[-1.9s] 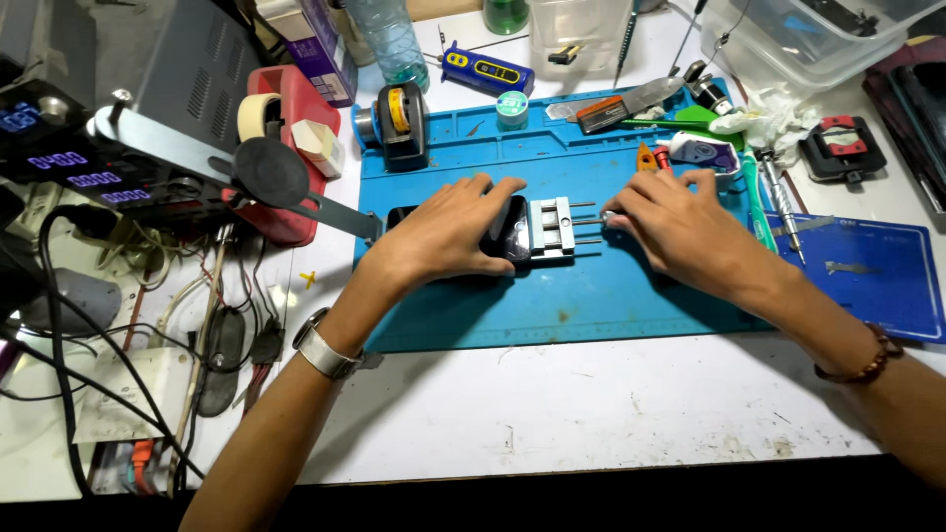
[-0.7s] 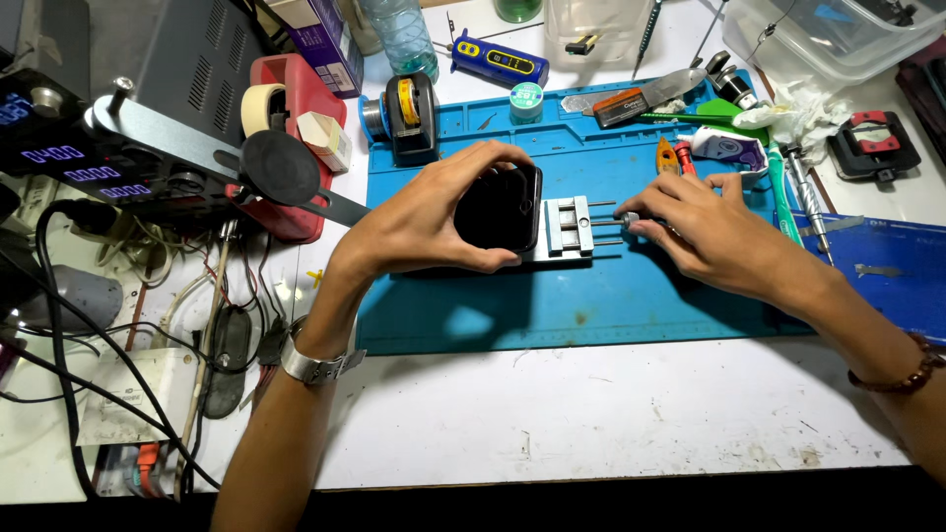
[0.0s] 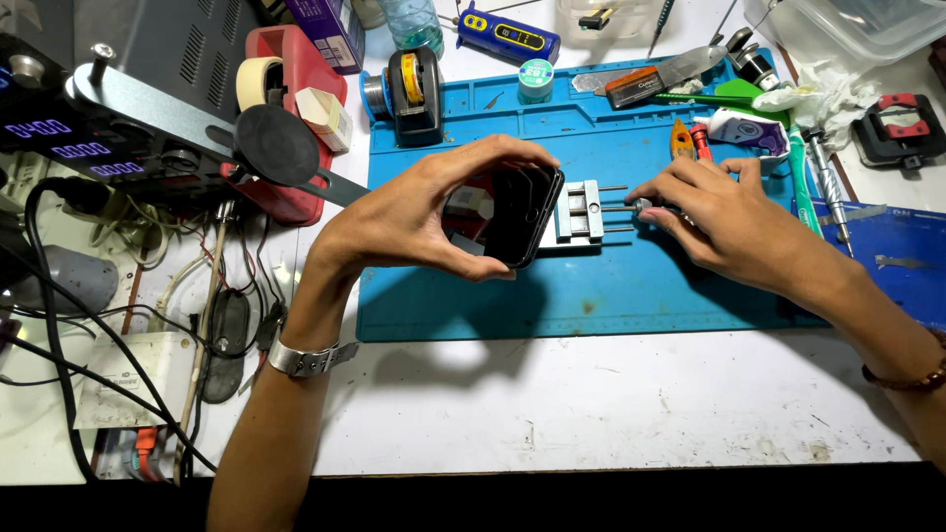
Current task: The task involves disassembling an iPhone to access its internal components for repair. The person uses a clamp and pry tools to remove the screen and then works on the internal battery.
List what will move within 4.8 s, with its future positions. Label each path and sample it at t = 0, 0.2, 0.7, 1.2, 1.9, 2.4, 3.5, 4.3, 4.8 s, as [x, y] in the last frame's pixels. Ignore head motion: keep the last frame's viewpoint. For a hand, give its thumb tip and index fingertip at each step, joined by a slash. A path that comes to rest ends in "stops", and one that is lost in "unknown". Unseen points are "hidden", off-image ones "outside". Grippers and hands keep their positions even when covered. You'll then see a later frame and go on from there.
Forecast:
black iPhone: [503, 211] [502, 215] [442, 218] [408, 319] [302, 333] [343, 319] [327, 307] [322, 299] [318, 295]
metal screen-opening clamp with suction cup: [562, 219] [563, 217] [476, 240] [476, 240] [490, 224] [498, 227] stops
blue and yellow rotary tool: [507, 37] [507, 37] [507, 37] [507, 37] [507, 37] [507, 37] [507, 37] [482, 27] hidden
plastic bottle with blue cap: [414, 24] [414, 24] [414, 24] [414, 24] [414, 24] [414, 24] outside outside [340, 39]
left hand: [513, 275]/[554, 168] [511, 274]/[553, 166] [480, 260]/[420, 145] [470, 348]/[366, 261] [350, 359]/[227, 282] [390, 352]/[274, 262] [376, 318]/[264, 256] [374, 312]/[261, 245] [368, 310]/[256, 247]
right hand: [643, 222]/[628, 200] [642, 223]/[636, 204] [635, 214]/[630, 169] [146, 137]/[40, 49] [596, 176]/[578, 176] [571, 219]/[553, 161] [380, 2]/outside [465, 72]/outside [365, 95]/[324, 5]

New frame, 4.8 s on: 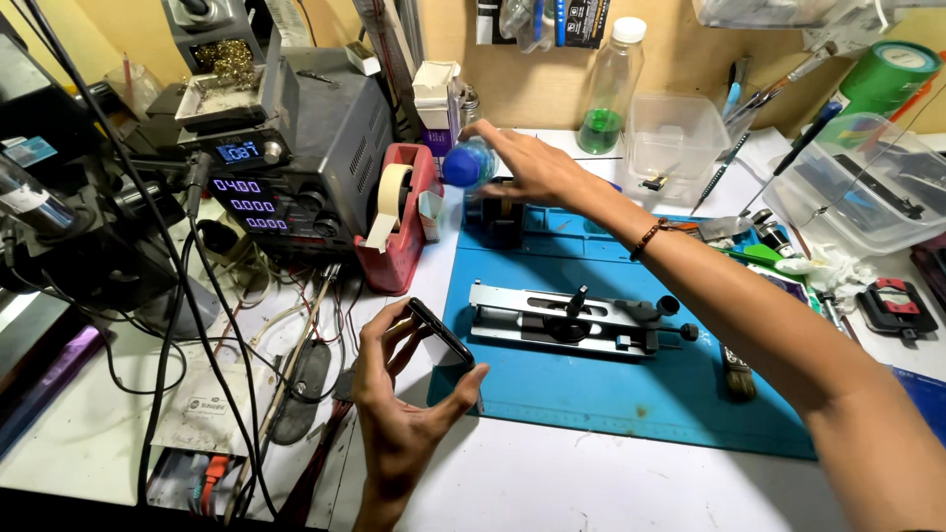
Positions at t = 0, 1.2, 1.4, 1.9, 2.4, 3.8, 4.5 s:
blue and yellow rotary tool: hidden [585, 131] [602, 120] outside [431, 0] [451, 91] [451, 91]
plastic bottle with blue cap: [470, 163] [488, 124] stops
left hand: [484, 369]/[408, 302] [484, 368]/[409, 301] [483, 369]/[409, 301] [471, 369]/[395, 305] [473, 371]/[401, 307] [482, 376]/[409, 308] [492, 390]/[417, 317]
right hand: [475, 203]/[463, 139] [571, 155]/[594, 137] [589, 156]/[605, 122] [435, 26]/outside outside [561, 328]/[580, 280] [605, 365]/[618, 316]

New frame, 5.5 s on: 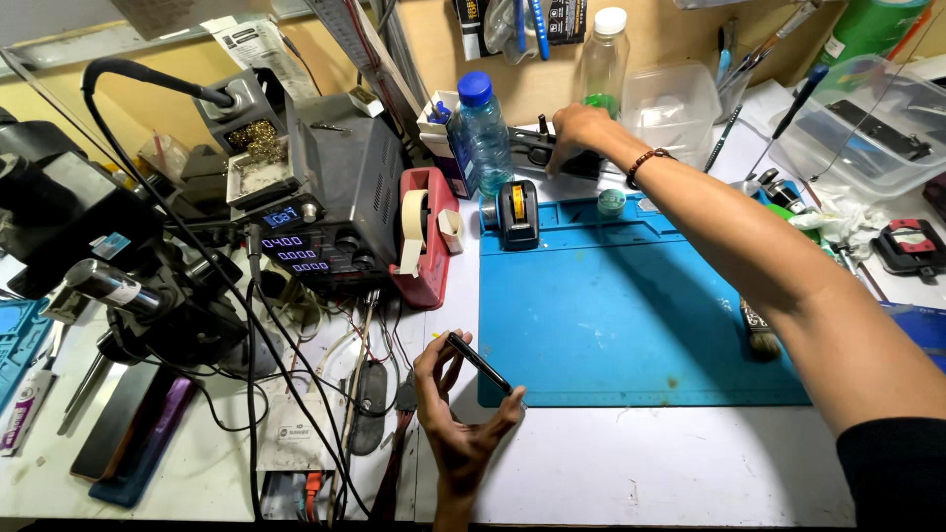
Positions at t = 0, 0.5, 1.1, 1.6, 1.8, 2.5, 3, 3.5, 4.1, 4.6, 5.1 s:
black iPhone: [480, 368] [485, 364] [590, 272] [616, 284] [620, 285] [588, 275] [586, 274] [589, 275] [613, 269] [621, 273] [614, 272]
green plastic pry pick: [775, 219] [775, 219] [775, 219] [775, 219] [775, 219] [775, 219] [775, 219] [797, 179] [713, 257] [690, 251] [686, 256]
left hand: [520, 388]/[445, 335] [524, 385]/[449, 332] [628, 286]/[559, 222] [652, 296]/[616, 258] [655, 296]/[621, 260] [617, 273]/[577, 248] [617, 275]/[577, 249] [620, 277]/[581, 250] [646, 271]/[613, 247] [659, 273]/[626, 249] [648, 269]/[613, 243]
right hand: [545, 179]/[568, 148] [550, 186]/[573, 148] [698, 236]/[710, 248] [690, 289]/[682, 277] [689, 298]/[682, 279] [774, 217]/[764, 205] [787, 227]/[780, 181] [787, 181]/[805, 175] [690, 268]/[700, 223] [656, 262]/[655, 243] [655, 259]/[659, 251]

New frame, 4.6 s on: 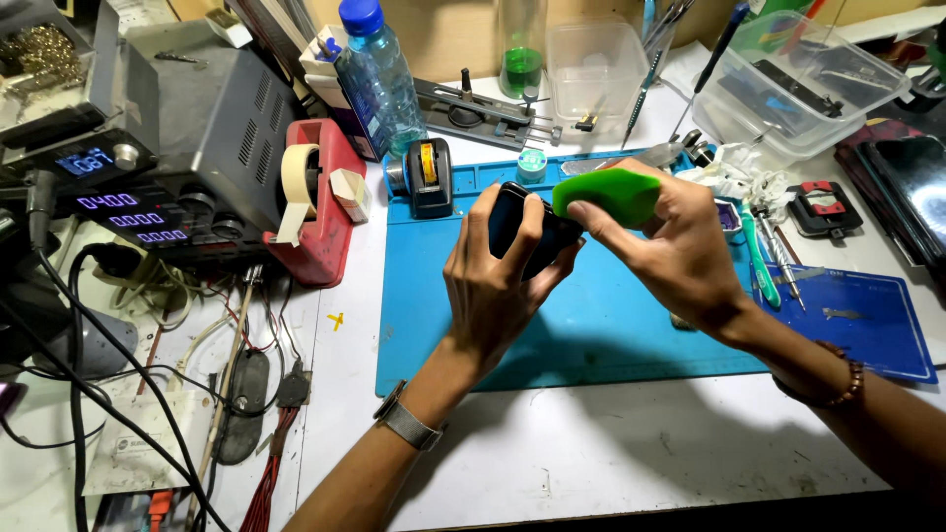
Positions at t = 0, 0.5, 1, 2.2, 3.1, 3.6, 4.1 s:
black iPhone: [535, 232] [527, 231] [505, 221] stops
green plastic pry pick: [608, 198] [604, 206] [588, 216] [569, 232] [565, 252] [562, 268] [556, 289]
left hand: [579, 233]/[539, 202] [567, 229]/[524, 195] [543, 222]/[519, 198] [514, 227]/[532, 183] [516, 227]/[539, 188] [514, 223]/[538, 187] [548, 230]/[535, 194]
right hand: [570, 214]/[571, 191] [570, 212]/[576, 203] [554, 216]/[570, 214] [548, 223]/[550, 222] [545, 242]/[548, 246] [543, 259]/[545, 263] [533, 288]/[546, 287]

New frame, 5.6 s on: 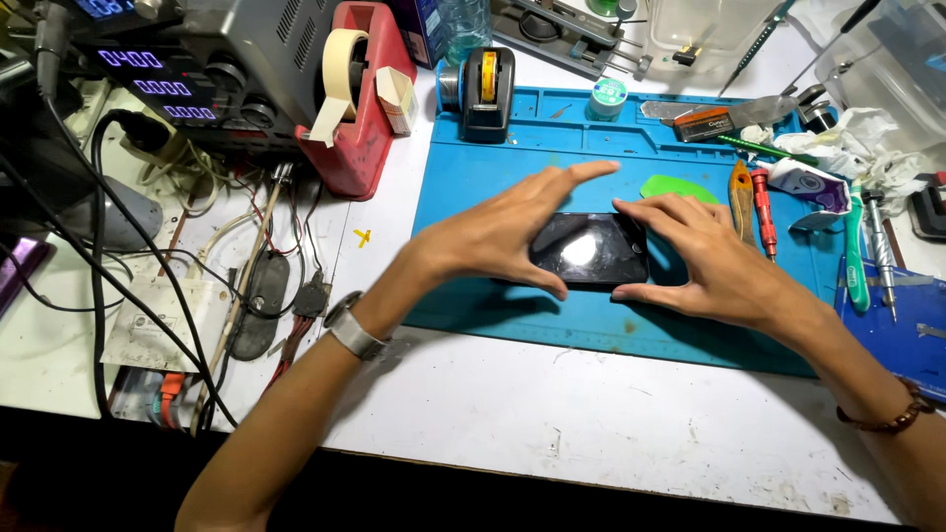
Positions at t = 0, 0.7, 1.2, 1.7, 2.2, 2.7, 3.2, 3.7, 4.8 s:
left hand: [564, 305]/[609, 171] [518, 291]/[522, 218] [519, 289]/[524, 216] [520, 290]/[526, 214] [520, 291]/[526, 215] [520, 289]/[529, 213] [515, 286]/[532, 211] [516, 284]/[534, 209] [515, 213]/[522, 205]
right hand: [621, 301]/[611, 206] [622, 300]/[612, 205] [625, 299]/[614, 204] [621, 297]/[611, 210] [629, 293]/[612, 211] [624, 300]/[615, 215] [625, 303]/[618, 224] [626, 303]/[619, 222] [646, 243]/[632, 216]

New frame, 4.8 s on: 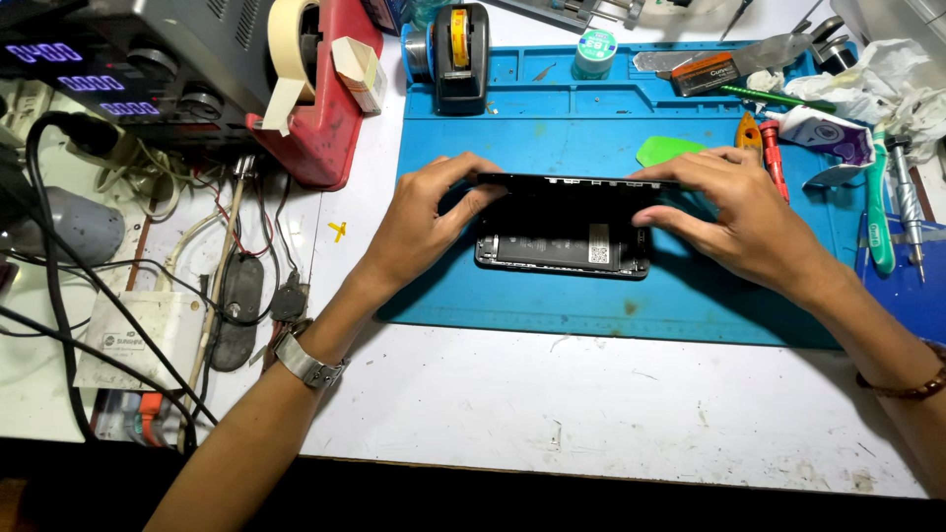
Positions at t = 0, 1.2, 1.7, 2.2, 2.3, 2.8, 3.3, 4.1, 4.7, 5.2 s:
black iPhone: [563, 231] [566, 212] stops
left hand: [498, 193]/[505, 183] [503, 158]/[504, 154] [501, 171]/[498, 169] stops
right hand: [646, 216]/[629, 185] [651, 259]/[660, 216] [655, 281]/[648, 226] [682, 197]/[640, 189] [676, 200]/[627, 190] [667, 204]/[614, 196] [661, 202]/[606, 202] [661, 196]/[605, 199] [665, 184]/[607, 199] [667, 177]/[677, 190]

